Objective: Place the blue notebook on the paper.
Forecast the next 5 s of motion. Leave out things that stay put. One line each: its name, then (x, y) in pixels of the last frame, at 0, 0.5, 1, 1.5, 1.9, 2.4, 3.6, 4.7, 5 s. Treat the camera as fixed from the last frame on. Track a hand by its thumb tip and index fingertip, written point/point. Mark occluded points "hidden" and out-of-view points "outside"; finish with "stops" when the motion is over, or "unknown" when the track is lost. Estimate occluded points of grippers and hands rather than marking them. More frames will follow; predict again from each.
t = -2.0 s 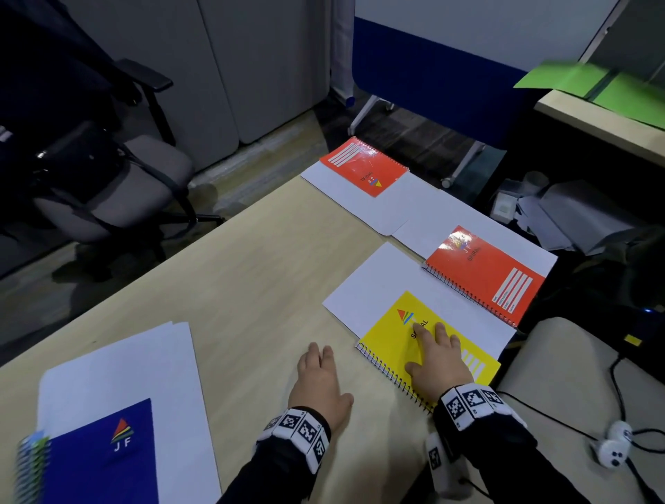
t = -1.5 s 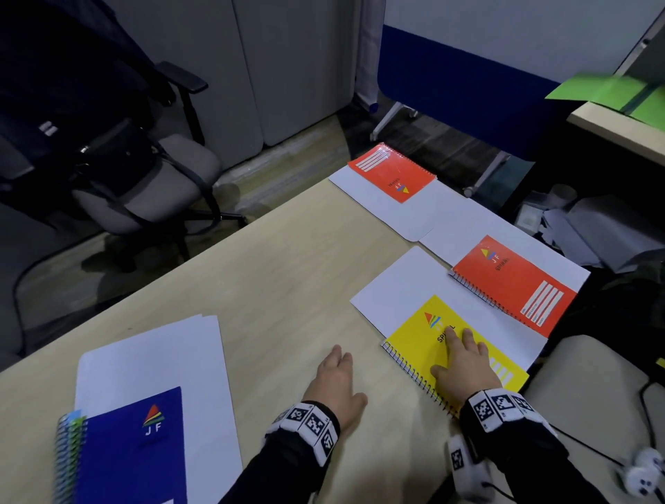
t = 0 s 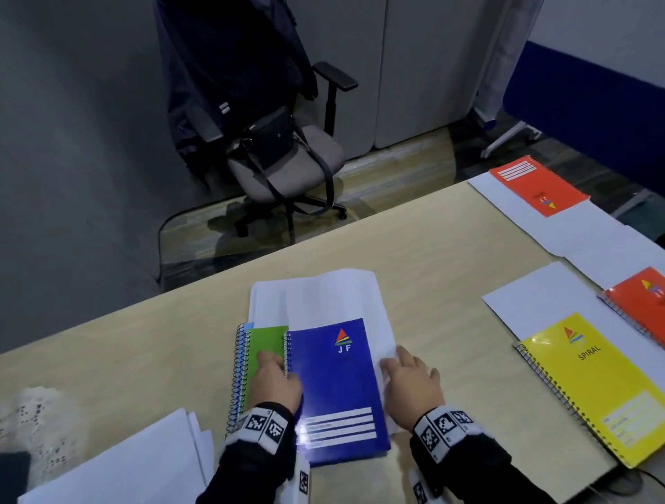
dark blue notebook with white sheet: (336, 390) (388, 355) (393, 275) (396, 237) (410, 235) (423, 245) (453, 222) (471, 216) (477, 210)
left hand: (290, 374)/(280, 362) (350, 335)/(349, 306) (388, 320)/(388, 310) (397, 287)/(372, 271) (409, 279)/(392, 257) (418, 280)/(393, 250) (422, 278)/(405, 253) (423, 282)/(407, 258) (414, 273)/(404, 261)
right hand: (388, 387)/(380, 358) (414, 370)/(390, 344) (427, 293)/(403, 283) (424, 250)/(412, 235) (425, 250)/(418, 234) (468, 244)/(465, 233) (485, 226)/(499, 217) (506, 220)/(517, 208) (476, 241)/(484, 227)

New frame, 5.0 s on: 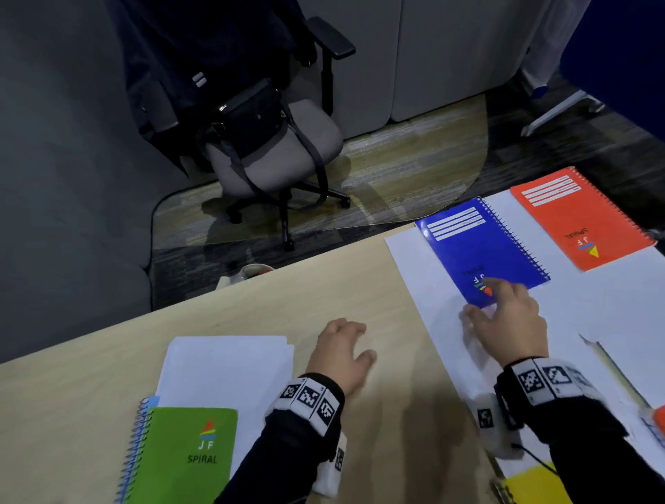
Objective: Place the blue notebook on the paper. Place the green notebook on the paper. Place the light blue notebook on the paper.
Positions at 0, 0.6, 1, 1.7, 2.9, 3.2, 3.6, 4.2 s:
yellow spiral notebook: (535, 488) (535, 488) (535, 488) (535, 488) (593, 488) (593, 484) (610, 475) (610, 475)
green notebook with white sheet: (182, 455) (195, 483) (214, 485) outside outside outside outside outside
light blue notebook with white sheet: (143, 426) (143, 426) (143, 426) (143, 426) (143, 426) (143, 426) (143, 426) (191, 461)
left hand: (373, 350)/(365, 324) (194, 470)/(154, 434) outside/(140, 473) outside outside outside outside outside/(119, 496)
right hand: (468, 308)/(484, 285) (339, 442)/(340, 417) outside/(319, 458) outside outside outside outside outside

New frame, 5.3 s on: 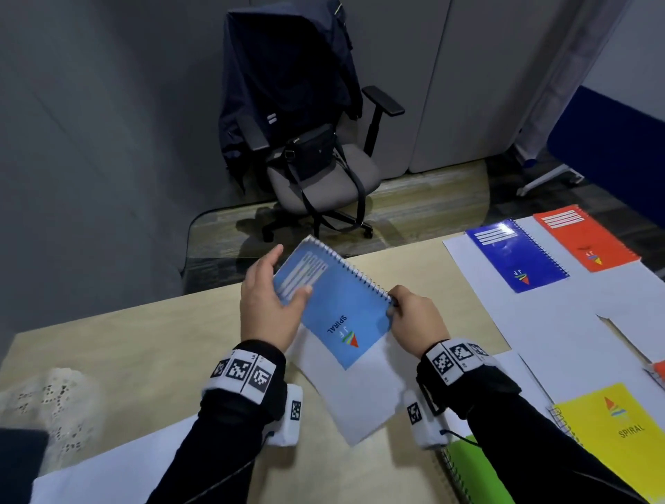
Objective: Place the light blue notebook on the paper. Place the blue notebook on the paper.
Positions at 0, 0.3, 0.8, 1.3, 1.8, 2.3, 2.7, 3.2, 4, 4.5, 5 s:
light blue notebook with white sheet: (335, 301) (405, 291) (433, 277) (437, 280) stops
bright blue notebook with white sheet: outside outside outside outside outside outside outside outside (218, 484) (307, 401) (329, 391)
left hand: (303, 286)/(282, 248) (351, 337)/(350, 320) (379, 330)/(356, 296) (380, 335)/(354, 298) (337, 343)/(327, 330) (207, 446)/(195, 429) outside outside (229, 445)/(244, 422) (274, 422)/(269, 384) (301, 454)/(283, 408)
right hand: (396, 308)/(390, 305) (458, 306)/(450, 303) (480, 295)/(482, 292) (480, 298)/(494, 289) (418, 331)/(423, 324) (312, 397)/(317, 395) (241, 461)/(253, 458) outside/(247, 500) (286, 447)/(277, 428) (363, 413)/(360, 412) (374, 415)/(375, 401)

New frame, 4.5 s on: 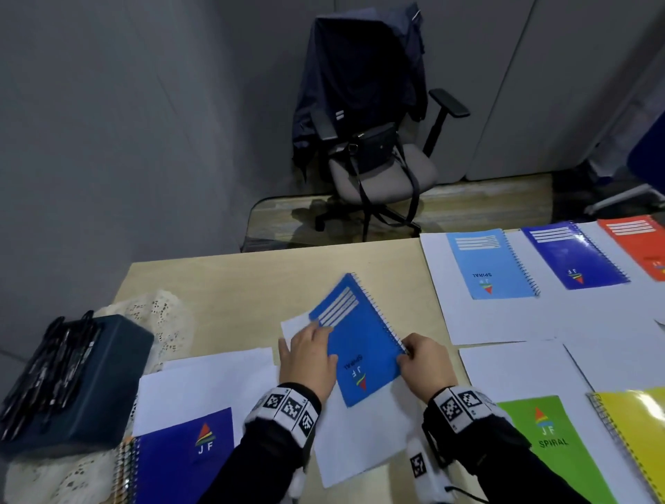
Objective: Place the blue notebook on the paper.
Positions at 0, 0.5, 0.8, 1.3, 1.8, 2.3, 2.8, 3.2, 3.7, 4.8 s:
bright blue notebook with white sheet: (359, 338) (374, 344) (372, 346) (372, 332) (373, 329) (371, 322) (399, 285) (399, 272) (399, 270) (406, 269)
left hand: (331, 347)/(329, 319) (346, 386)/(333, 349) (348, 375)/(334, 336) (353, 375)/(332, 322) (353, 383)/(334, 323) (362, 369)/(335, 308) (357, 321)/(348, 300) (360, 315)/(342, 286) (355, 312)/(334, 288) (295, 365)/(281, 343)
right hand: (406, 356)/(403, 356) (414, 366)/(415, 357) (407, 363)/(414, 359) (407, 345)/(412, 342) (401, 341)/(408, 340) (407, 349)/(407, 332) (434, 311)/(436, 299) (434, 294)/(437, 284) (435, 293)/(440, 285) (351, 372)/(357, 366)

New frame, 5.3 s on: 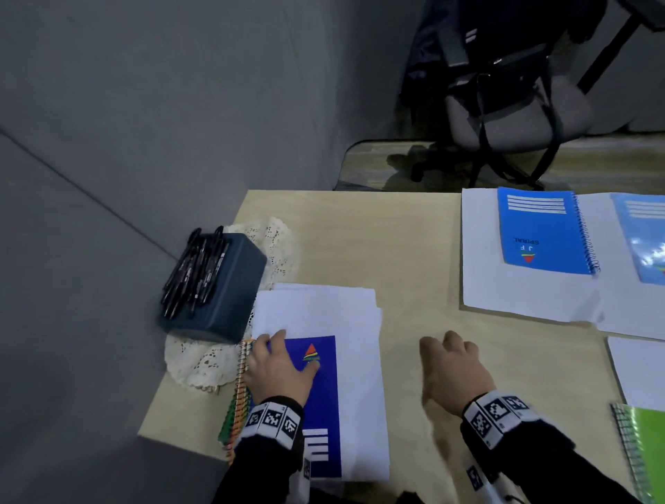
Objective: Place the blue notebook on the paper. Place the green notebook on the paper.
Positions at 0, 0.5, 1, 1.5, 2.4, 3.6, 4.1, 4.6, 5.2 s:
green notebook with white sheet: (644, 452) (644, 452) (644, 452) outside outside outside stops
dark blue notebook with white sheet: (301, 405) (301, 399) (382, 438) (473, 452) (498, 454) (520, 427) stops
green notebook with white sheet: hidden hidden (278, 394) (278, 394) (278, 394) (296, 401) (338, 372) (348, 289) (440, 231)
left hand: (317, 359)/(282, 328) (286, 371)/(250, 344) (361, 375)/(355, 367) (447, 385)/(440, 372) (475, 388)/(453, 364) (300, 379)/(250, 362) (328, 343)/(325, 327) (378, 277)/(376, 257) (381, 281)/(372, 262)
right hand: (432, 381)/(425, 345) (424, 390)/(426, 344) (487, 391)/(486, 384) (616, 445)/(656, 432) (635, 440)/(651, 430) (414, 355)/(419, 357) (371, 329)/(353, 288) (408, 306)/(406, 287) (472, 278)/(485, 269)

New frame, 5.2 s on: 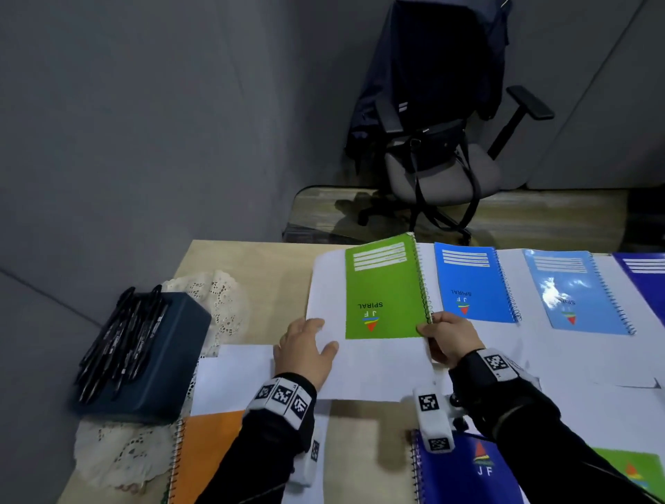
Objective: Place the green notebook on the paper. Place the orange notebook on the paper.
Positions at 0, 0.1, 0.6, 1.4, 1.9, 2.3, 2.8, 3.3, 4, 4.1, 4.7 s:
orange notebook with paper stack: (206, 452) (206, 452) (206, 452) (206, 452) (206, 452) (230, 486) (233, 483) (222, 469) (494, 396) (515, 397) (520, 395)
left hand: (333, 342)/(323, 321) (336, 342)/(329, 322) (346, 339)/(339, 317) (344, 338)/(335, 312) (323, 377)/(314, 352) (218, 461)/(174, 438) (218, 494)/(197, 488) outside/(189, 464) (504, 399)/(485, 382) (528, 397)/(505, 380) (498, 363)/(476, 353)
right hand: (418, 333)/(429, 326) (416, 332)/(425, 323) (402, 311)/(410, 309) (429, 327)/(437, 330) (408, 385)/(417, 387) (351, 431)/(358, 431) (361, 465)/(367, 463) (336, 469)/(351, 433) (586, 451)/(582, 423) (611, 454)/(608, 425) (628, 435)/(640, 411)

